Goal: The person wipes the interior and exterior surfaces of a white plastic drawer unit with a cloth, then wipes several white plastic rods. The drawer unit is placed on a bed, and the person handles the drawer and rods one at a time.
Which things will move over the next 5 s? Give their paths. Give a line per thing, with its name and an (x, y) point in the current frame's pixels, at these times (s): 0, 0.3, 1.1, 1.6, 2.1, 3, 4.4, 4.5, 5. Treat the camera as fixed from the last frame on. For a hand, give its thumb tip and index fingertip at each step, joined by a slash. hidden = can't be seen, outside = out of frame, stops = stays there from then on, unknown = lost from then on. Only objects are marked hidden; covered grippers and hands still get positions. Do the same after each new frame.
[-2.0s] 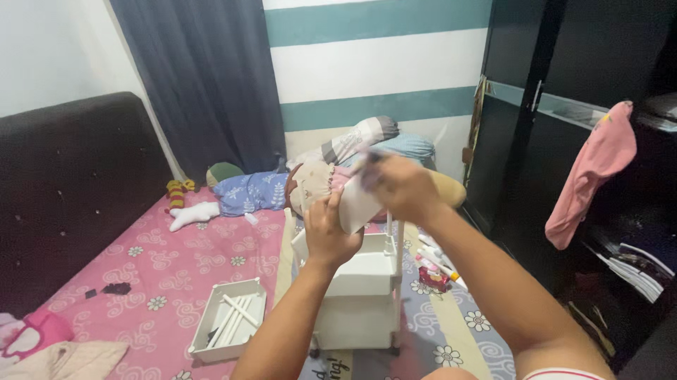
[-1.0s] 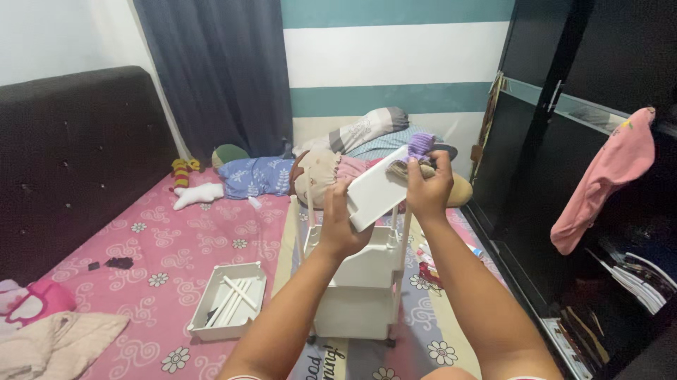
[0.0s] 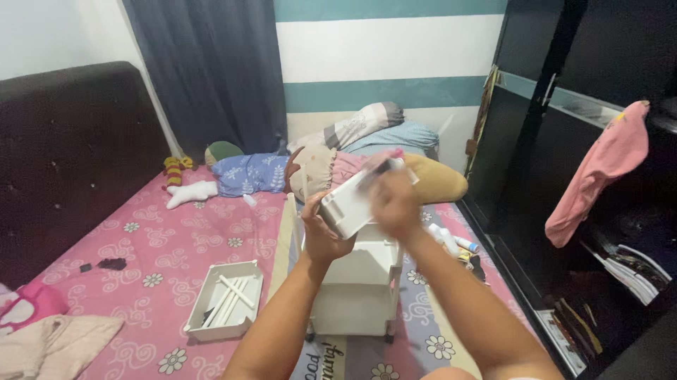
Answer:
white plastic drawer tray: (354, 203) (359, 195) (356, 207) (364, 202) (349, 196) (316, 187) (178, 266) (187, 265) (224, 266)
dark gray and purple cloth: (376, 174) (400, 153) (395, 168) (413, 159) (398, 149) (352, 141) (247, 266) (247, 276) (251, 299)
left hand: (359, 220)/(318, 197) (349, 218)/(311, 198) (350, 226)/(311, 206) (348, 222)/(312, 202) (324, 211)/(294, 194) (259, 207)/(250, 188) (108, 251)/(119, 247) (133, 251)/(116, 263) (195, 297)/(194, 287)
right hand: (376, 185)/(377, 186) (400, 153)/(402, 152) (385, 176)/(388, 163) (417, 148)/(416, 148) (407, 149)/(399, 137) (357, 148)/(355, 139) (243, 256)/(252, 249) (244, 265)/(251, 261) (245, 281)/(254, 285)

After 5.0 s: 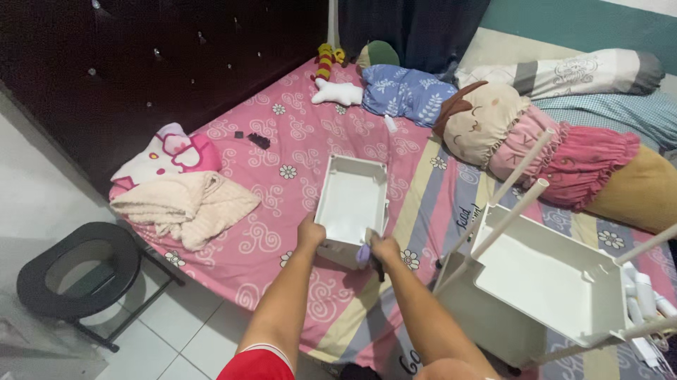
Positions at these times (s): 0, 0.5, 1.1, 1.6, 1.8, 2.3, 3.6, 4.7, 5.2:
white plastic drawer tray: (352, 204) (350, 212) (350, 218) (346, 231) stops
dark gray and purple cloth: (369, 252) (366, 256) (388, 249) (392, 218) (470, 230) (521, 279) (550, 293) (551, 298) (556, 299)
white plastic rod: (509, 220) (509, 220) (509, 220) (509, 220) (509, 220) (477, 237) (510, 231) (495, 224) (575, 158)
left hand: (317, 223)/(318, 212) (311, 219)/(312, 210) (319, 224)/(308, 213) (387, 202)/(388, 198) (429, 214)/(434, 209) (453, 248)/(453, 242) (491, 229)/(485, 241) (479, 223)/(480, 229) (538, 189)/(523, 202)
right hand: (370, 232)/(376, 237) (363, 243)/(365, 245) (390, 235)/(392, 238) (399, 225)/(400, 215) (472, 235)/(478, 222) (520, 270)/(537, 253) (475, 283)/(483, 259) stops

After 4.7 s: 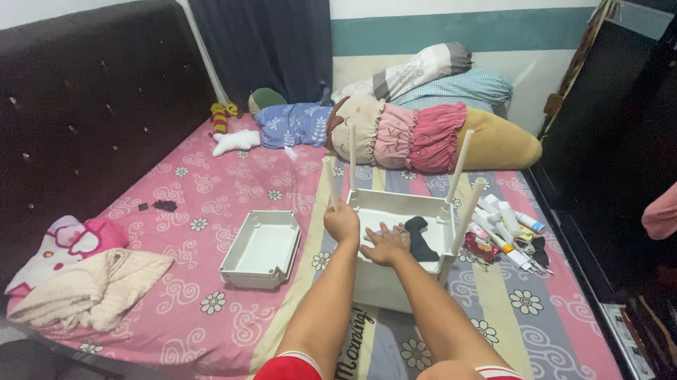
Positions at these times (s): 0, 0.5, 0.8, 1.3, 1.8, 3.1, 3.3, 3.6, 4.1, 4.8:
dark gray and purple cloth: (417, 239) (419, 238) (424, 236) (414, 213) (361, 207) (400, 193) (363, 222) (361, 220) (384, 204) (399, 197)
white plastic rod: (332, 192) (346, 129) (354, 185) (378, 200) (380, 195) (383, 216) (385, 210) (389, 209) (382, 216) (386, 214)
left hand: (339, 199)/(345, 204) (356, 159)/(355, 172) (357, 203)/(353, 199) (367, 219)/(366, 215) (367, 223)/(363, 218) (374, 232)/(365, 232) stops
right hand: (359, 250)/(367, 230) (359, 251)/(368, 230) (375, 243)/(388, 217) (402, 220)/(406, 211) (368, 215)/(366, 205) (390, 196)/(398, 199) (369, 219)/(377, 220) (369, 219)/(375, 217) (391, 199)/(397, 201) (404, 186)/(414, 191)

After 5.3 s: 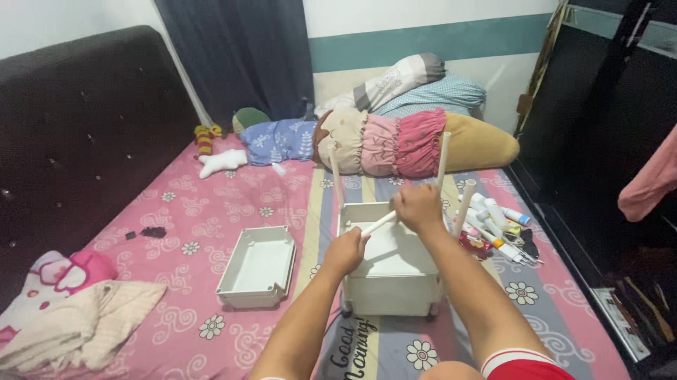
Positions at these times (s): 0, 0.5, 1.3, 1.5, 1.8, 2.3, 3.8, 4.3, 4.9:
dark gray and purple cloth: (396, 205) (397, 227) (382, 239) (382, 234) (363, 228) (372, 223) (352, 245) (377, 246) (391, 242)
white plastic rod: (381, 222) (378, 227) (377, 230) (380, 233) (382, 219) (368, 227) (362, 235) (363, 241) (377, 235)
white plastic wheeled drawer unit: (390, 260) (390, 260) (390, 260) (390, 260) (390, 260) (390, 260) (368, 253) (369, 252) (378, 250)
left hand: (366, 236)/(357, 239) (367, 235)/(357, 237) (370, 236)/(360, 247) (369, 234)/(361, 246) (366, 233)/(360, 239) (365, 236)/(359, 244) (352, 250)/(343, 253) (354, 250)/(346, 252) (369, 243)/(358, 243)
right hand: (389, 202)/(397, 206) (393, 206)/(403, 209) (390, 219)/(395, 224) (386, 215)/(390, 219) (369, 214)/(374, 220) (379, 207)/(385, 205) (351, 228)/(359, 234) (378, 221)/(393, 227) (398, 213)/(407, 220)

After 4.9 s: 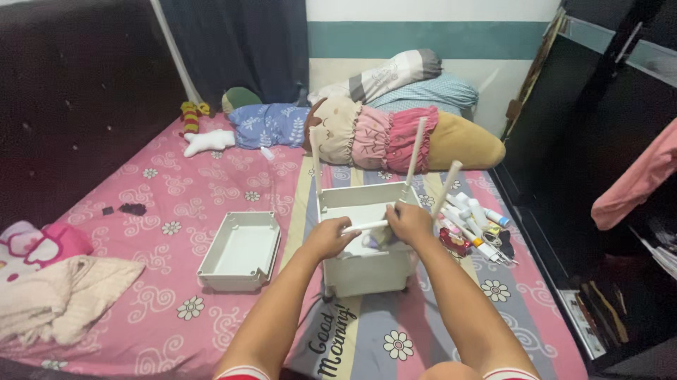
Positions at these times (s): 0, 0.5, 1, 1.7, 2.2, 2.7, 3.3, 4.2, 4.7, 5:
dark gray and purple cloth: (381, 234) (363, 221) (400, 199) (424, 214) (402, 218) (419, 208) (416, 197) (399, 218) (396, 231) (390, 234)
white plastic rod: (368, 226) (366, 193) (388, 226) (388, 220) (396, 204) (403, 219) (409, 198) (400, 198) (367, 224) (370, 224)
left hand: (359, 234)/(348, 232) (351, 229)/(355, 244) (365, 241)/(363, 264) (364, 244)/(365, 272) (371, 240)/(377, 265) (377, 244)/(377, 270) (382, 238)/(385, 264) (381, 242)/(390, 257) (304, 192)/(316, 217) (307, 201)/(318, 226)
right hand: (390, 207)/(398, 213) (368, 202)/(370, 199) (410, 184)/(416, 186) (447, 204)/(460, 202) (397, 207)/(405, 195) (411, 191)/(418, 192) (402, 192)/(422, 177) (386, 213)/(406, 205) (384, 238)/(393, 218) (382, 231)/(392, 218)

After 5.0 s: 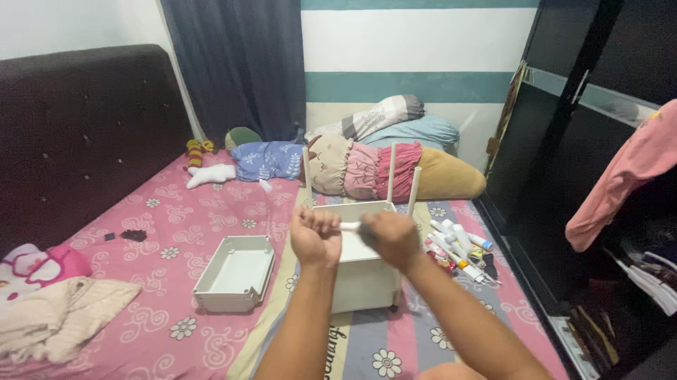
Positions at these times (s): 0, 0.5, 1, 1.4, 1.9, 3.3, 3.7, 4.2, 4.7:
dark gray and purple cloth: (367, 231) (455, 200) (379, 212) (422, 198) (428, 194) (421, 182) (385, 208) (427, 167) (461, 174)
white plastic rod: (351, 226) (356, 214) (370, 220) (367, 215) (401, 194) (407, 200) (403, 195) (396, 212) (395, 198)
left hand: (299, 207)/(308, 227) (282, 207)/(293, 226) (310, 207)/(318, 227) (312, 203)/(320, 221) (380, 222)/(382, 224) (387, 229)/(386, 242) (386, 225)/(381, 235) (383, 231)/(379, 240) (375, 227)/(377, 241)
right hand: (361, 229)/(368, 217) (444, 187)/(445, 192) (370, 206)/(371, 201) (410, 198)/(416, 192) (418, 196)/(436, 187) (411, 203)/(412, 191) (387, 226)/(387, 219) (414, 178)/(417, 187) (472, 175)/(497, 148)

